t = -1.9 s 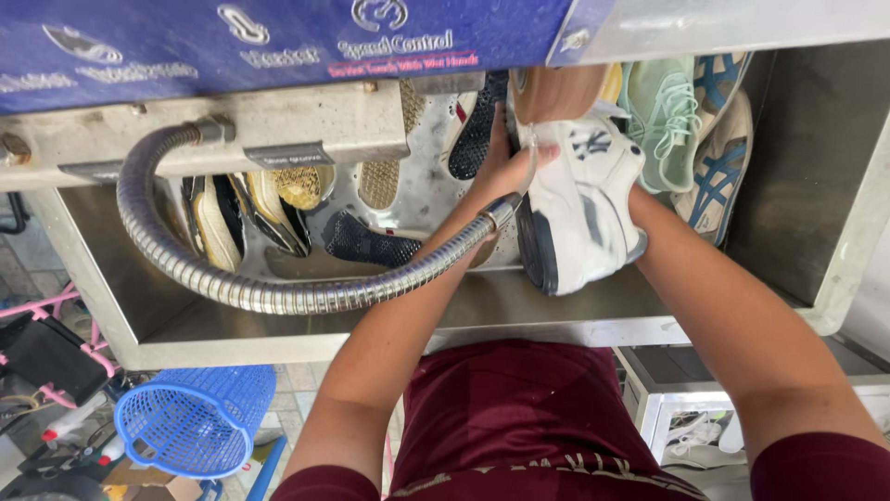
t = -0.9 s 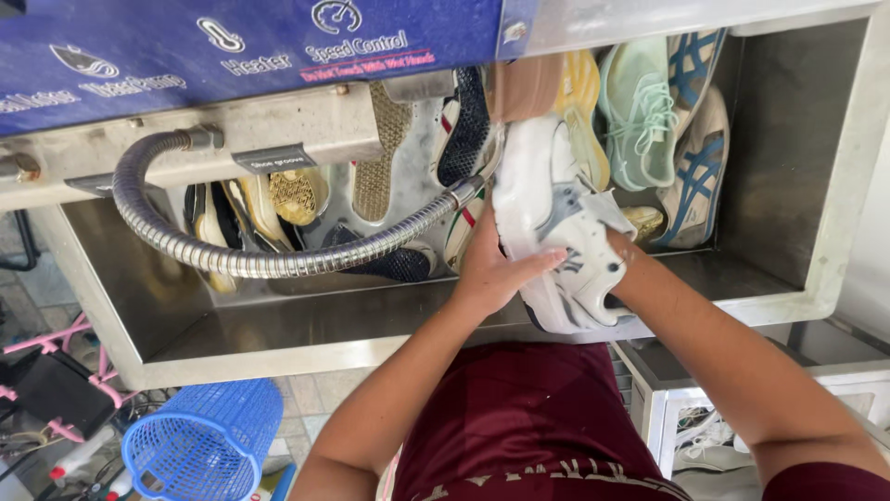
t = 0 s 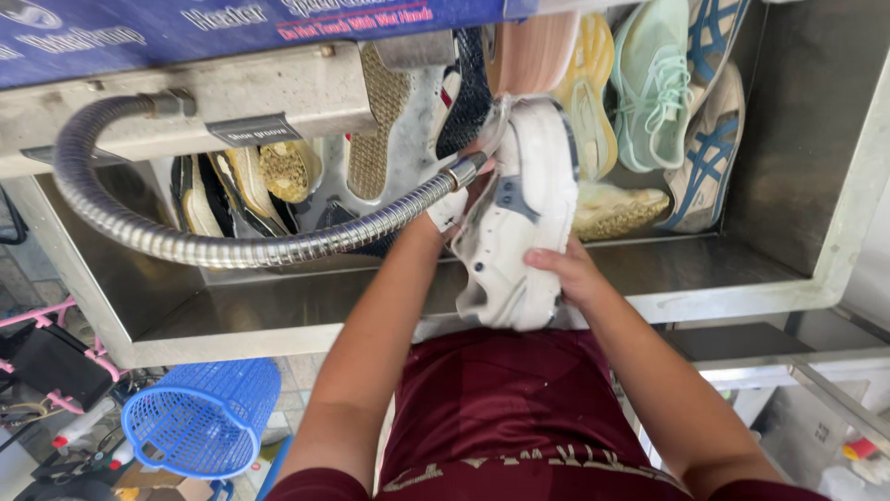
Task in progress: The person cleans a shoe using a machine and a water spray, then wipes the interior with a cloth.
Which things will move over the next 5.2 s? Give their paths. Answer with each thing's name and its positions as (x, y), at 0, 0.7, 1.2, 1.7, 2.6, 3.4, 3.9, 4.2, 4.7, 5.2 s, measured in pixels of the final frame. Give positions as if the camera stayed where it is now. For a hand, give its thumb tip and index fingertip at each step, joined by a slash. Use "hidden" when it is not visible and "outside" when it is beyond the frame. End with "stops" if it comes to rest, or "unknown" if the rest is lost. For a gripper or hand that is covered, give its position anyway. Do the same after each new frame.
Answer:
white sneaker with NY logo: (521, 216) (500, 174) (498, 195) (502, 169) (504, 187) (514, 329) (512, 393) (508, 226) (506, 183) (503, 168)
left hand: (497, 163)/(504, 143) (519, 143)/(483, 65) (518, 171)/(460, 74) (507, 95)/(492, 69) (518, 153)/(467, 55) (466, 341)/(483, 285) outside/(534, 410) (556, 269)/(516, 167) (553, 135)/(513, 94) (547, 150)/(490, 90)
right hand: (530, 258)/(526, 215) (507, 187)/(514, 126) (507, 208)/(525, 130) (518, 125)/(491, 117) (520, 177)/(521, 120) (520, 370)/(608, 253) (493, 385)/(583, 287) (490, 271)/(533, 161) (516, 174)/(521, 104) (501, 204)/(527, 102)

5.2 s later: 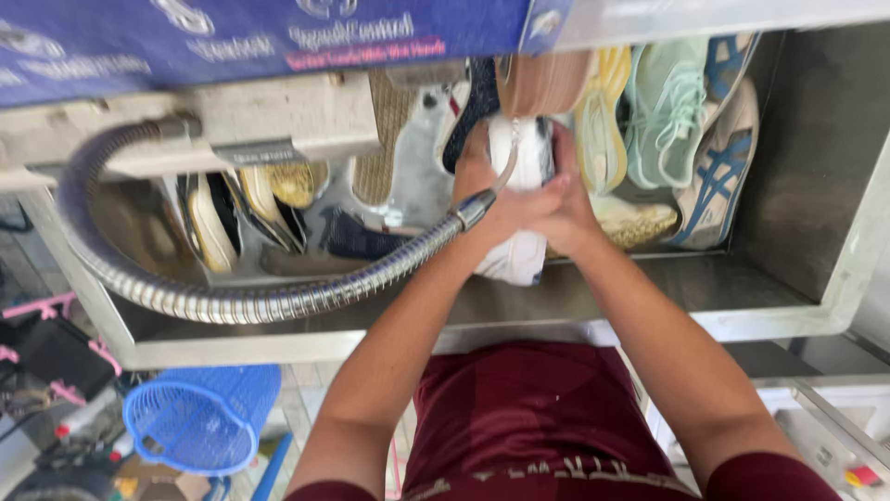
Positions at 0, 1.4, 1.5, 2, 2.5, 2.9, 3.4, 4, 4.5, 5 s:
white sneaker with NY logo: (517, 188) (515, 172) (519, 158) (513, 201) (511, 228) (551, 209) (567, 189) (550, 178) (548, 162) (547, 157)
left hand: (562, 172)/(507, 111) (556, 191)/(495, 107) (557, 195)/(493, 107) (553, 158)/(519, 111) (500, 270)/(520, 203) (489, 170)/(518, 129) (485, 88)/(512, 70) (485, 78)/(520, 74) (495, 66)/(532, 78) (528, 189)/(498, 94)
right hand: (514, 222)/(544, 122) (501, 219)/(545, 112) (506, 207)/(545, 108) (511, 194)/(553, 117) (516, 279)/(584, 181) (527, 278)/(600, 222) (534, 235)/(589, 186) (561, 227)/(564, 197) (599, 122)/(590, 117) (596, 93)/(579, 87)

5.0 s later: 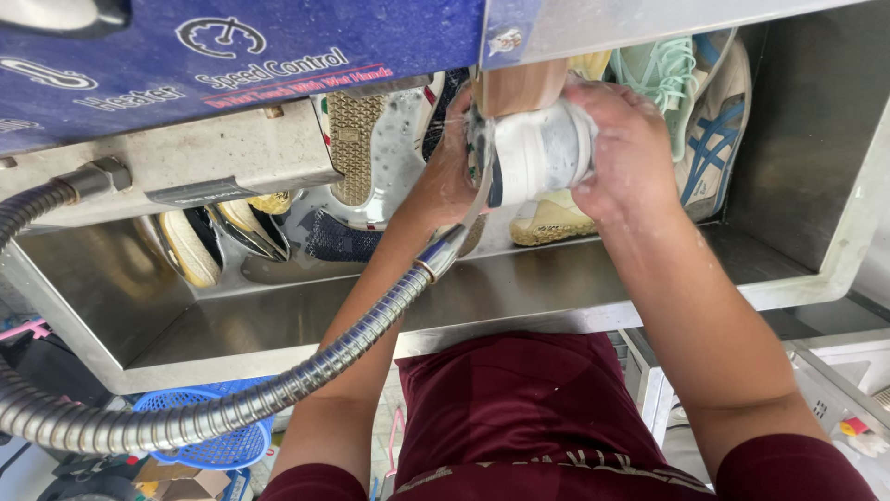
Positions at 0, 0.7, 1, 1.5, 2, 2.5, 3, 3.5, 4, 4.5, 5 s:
white sneaker with NY logo: (531, 153) (533, 165) (539, 183) (552, 200) (543, 206) (536, 210) (533, 220) (478, 304) (468, 399) (458, 468) (418, 432)
left hand: (514, 186)/(475, 87) (548, 217)/(506, 134) (550, 212)/(512, 144) (552, 197)/(548, 166) (544, 189)/(534, 159) (541, 224)/(521, 164) (532, 283)/(471, 163) (493, 392)/(465, 371) (454, 490)/(412, 441) outside (347, 446)/(379, 302)
right hand: (579, 84)/(560, 77) (571, 72)/(577, 56) (573, 56)/(561, 37) (572, 29)/(551, 21) (563, 60)/(546, 47) (554, 70)/(545, 43) (573, 244)/(616, 192) (521, 373)/(527, 318) (506, 444)/(522, 395) (487, 500)/(526, 477) outside

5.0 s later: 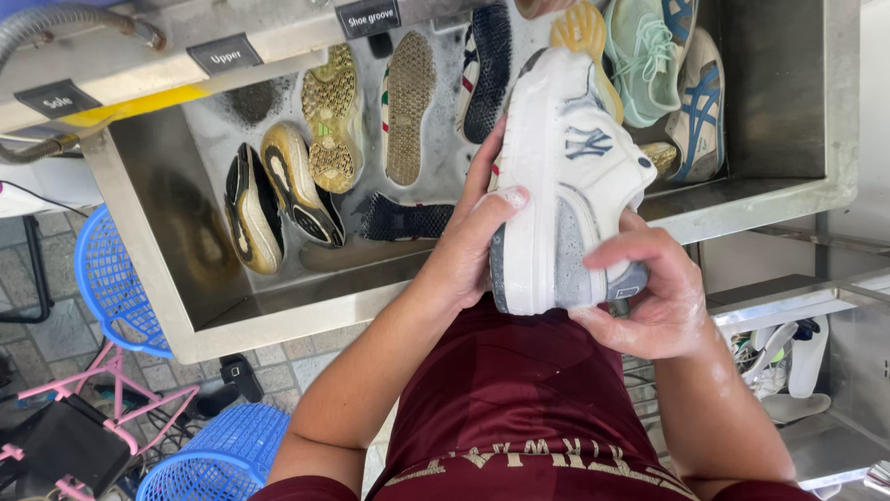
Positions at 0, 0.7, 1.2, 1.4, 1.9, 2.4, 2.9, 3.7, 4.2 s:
white sneaker with NY logo: (567, 184) (603, 152) (610, 132) (613, 134) (692, 92) (821, 4) outside outside outside
left hand: (513, 196)/(506, 122) (542, 240)/(547, 109) (579, 221)/(568, 87) (590, 197)/(594, 64) (713, 108)/outside (808, 28)/outside outside outside outside
right hand: (576, 310)/(600, 260) (565, 308)/(556, 244) (585, 276)/(580, 246) (597, 263)/(606, 235) (676, 163)/(699, 27) (869, 20)/outside outside outside outside

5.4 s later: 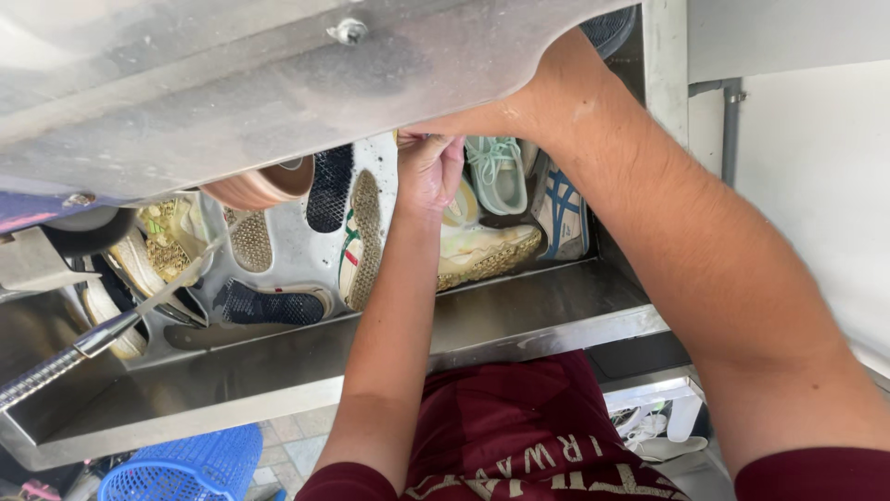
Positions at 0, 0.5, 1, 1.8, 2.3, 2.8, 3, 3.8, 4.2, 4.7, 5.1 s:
white sneaker with NY logo: hidden (554, 74) (550, 113) (533, 247) (367, 377) (313, 445) (295, 475) outside outside (318, 495) (358, 474)
left hand: (453, 126)/(438, 105) (495, 126)/(469, 126) (504, 146)/(452, 95) (492, 319)/(464, 227) (335, 462)/(257, 410) (254, 477)/outside outside outside outside (264, 499)/(270, 434) outside/(288, 393)
right hand: (428, 116)/(429, 69) (543, 57)/(563, 5) (575, 85)/(588, 55) (609, 254)/(558, 182) (467, 355)/(425, 282) (368, 468)/(379, 355) outside/(394, 371) outside/(375, 412) outside/(324, 482) outside outside

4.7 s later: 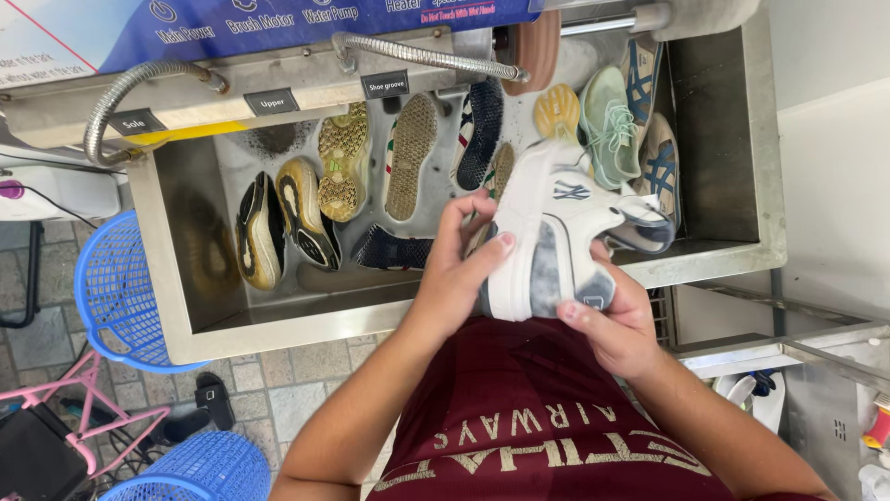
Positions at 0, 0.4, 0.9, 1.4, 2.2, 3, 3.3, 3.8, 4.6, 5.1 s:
white sneaker with NY logo: (559, 234) (600, 208) (593, 200) (567, 199) (596, 202) (594, 223) (569, 267) (582, 320) (629, 405) (573, 339)
left hand: (508, 241)/(496, 211) (544, 238)/(524, 167) (548, 244)/(512, 153) (537, 264)/(505, 160) (579, 288)/(531, 157) (569, 258)/(529, 171) (531, 220)/(539, 192) (558, 359)/(549, 293) (589, 464)/(576, 420) (492, 310)/(498, 281)
right hand: (568, 312)/(555, 274) (595, 342)/(591, 316) (665, 245)/(682, 199) (595, 279)/(611, 256) (613, 300)/(613, 283) (603, 311)/(606, 293) (611, 316)/(637, 301) (607, 334)/(644, 349) (639, 380)/(679, 376) (617, 392)/(650, 388)

